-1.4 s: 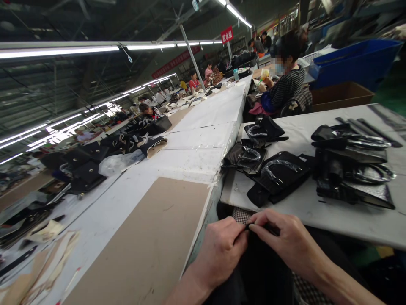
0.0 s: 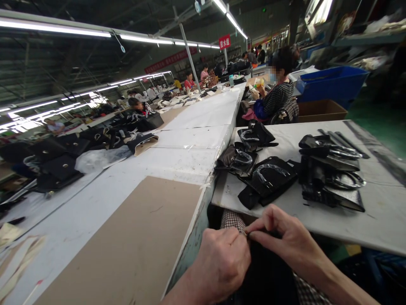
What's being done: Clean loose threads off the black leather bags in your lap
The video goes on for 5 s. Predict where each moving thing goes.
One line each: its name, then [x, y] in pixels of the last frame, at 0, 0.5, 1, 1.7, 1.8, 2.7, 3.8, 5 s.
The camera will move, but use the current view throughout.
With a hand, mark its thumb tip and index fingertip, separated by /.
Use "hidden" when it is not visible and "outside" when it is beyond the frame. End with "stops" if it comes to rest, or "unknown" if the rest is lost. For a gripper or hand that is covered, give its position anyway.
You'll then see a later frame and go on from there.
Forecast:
black leather handbag: [263, 274] [245, 258] [247, 257] [246, 267] [246, 267] [252, 280] [248, 290] [247, 268]
left hand: [243, 243]/[242, 259] [229, 224]/[226, 236] [240, 228]/[244, 225] [234, 241]/[234, 239] [235, 242]/[234, 239] [241, 247]/[238, 237] [220, 244]/[217, 264] [227, 221]/[231, 223]
right hand: [252, 231]/[271, 232] [255, 250]/[249, 223] [265, 249]/[252, 226] [264, 261]/[246, 238] [263, 260]/[245, 237] [248, 240]/[239, 234] [240, 232]/[228, 228] [247, 244]/[243, 214]

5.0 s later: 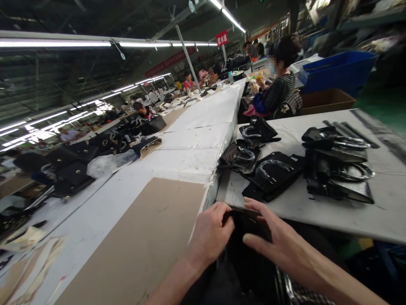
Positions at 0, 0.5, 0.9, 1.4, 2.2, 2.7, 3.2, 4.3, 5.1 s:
black leather handbag: [249, 261] [258, 271] [265, 271] [268, 281] [275, 279] [276, 277] [277, 273] [276, 269] [278, 268]
left hand: [229, 217]/[233, 219] [232, 231]/[246, 223] [261, 235]/[260, 232] [268, 231]/[265, 234] [269, 224]/[267, 228] [274, 227]/[271, 231] [272, 227]/[271, 234] [274, 227]/[272, 231] [278, 232]/[270, 223]
right hand: [248, 238]/[244, 209] [299, 303]/[270, 237] outside/[276, 243] [298, 299]/[281, 249] outside/[284, 271] [307, 268]/[280, 244] [301, 266]/[296, 255] [305, 254]/[301, 262] [291, 248]/[287, 235]

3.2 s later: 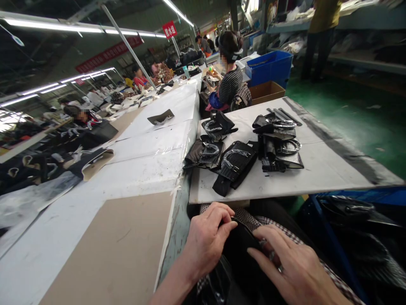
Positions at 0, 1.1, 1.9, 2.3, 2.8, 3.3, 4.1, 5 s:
black leather handbag: [240, 268] [239, 264] [241, 261] [231, 262] [229, 262] [227, 263] [220, 265] [224, 269]
left hand: [232, 222]/[231, 229] [234, 221]/[232, 226] [237, 225]/[229, 218] [225, 237]/[223, 222] [223, 233]/[221, 229] [222, 235]/[217, 228] [207, 237]/[213, 234] [217, 238]/[214, 242]
right hand: [258, 249]/[254, 240] [260, 237]/[258, 246] [251, 234]/[246, 223] [240, 234]/[227, 225] [240, 235]/[227, 225] [228, 228]/[223, 230] [226, 232]/[218, 231] [225, 234]/[215, 234]

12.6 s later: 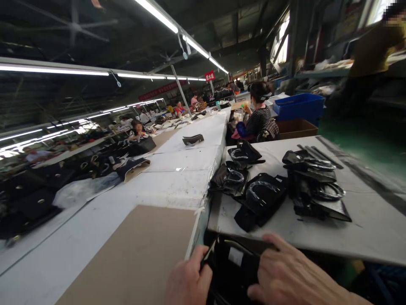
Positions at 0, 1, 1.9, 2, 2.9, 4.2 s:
black leather handbag: [233, 273] [245, 291] [247, 285] [246, 284] [251, 293] [242, 289]
left hand: [197, 267]/[210, 257] [228, 253]/[232, 246] [227, 249]/[226, 255] [226, 247]/[229, 252] [235, 249]/[235, 257] [218, 257]/[222, 259]
right hand: [257, 283]/[268, 299] [258, 278]/[245, 250] [267, 268]/[255, 249] [268, 268]/[254, 248] [253, 256]/[245, 243] [239, 254]/[232, 252]

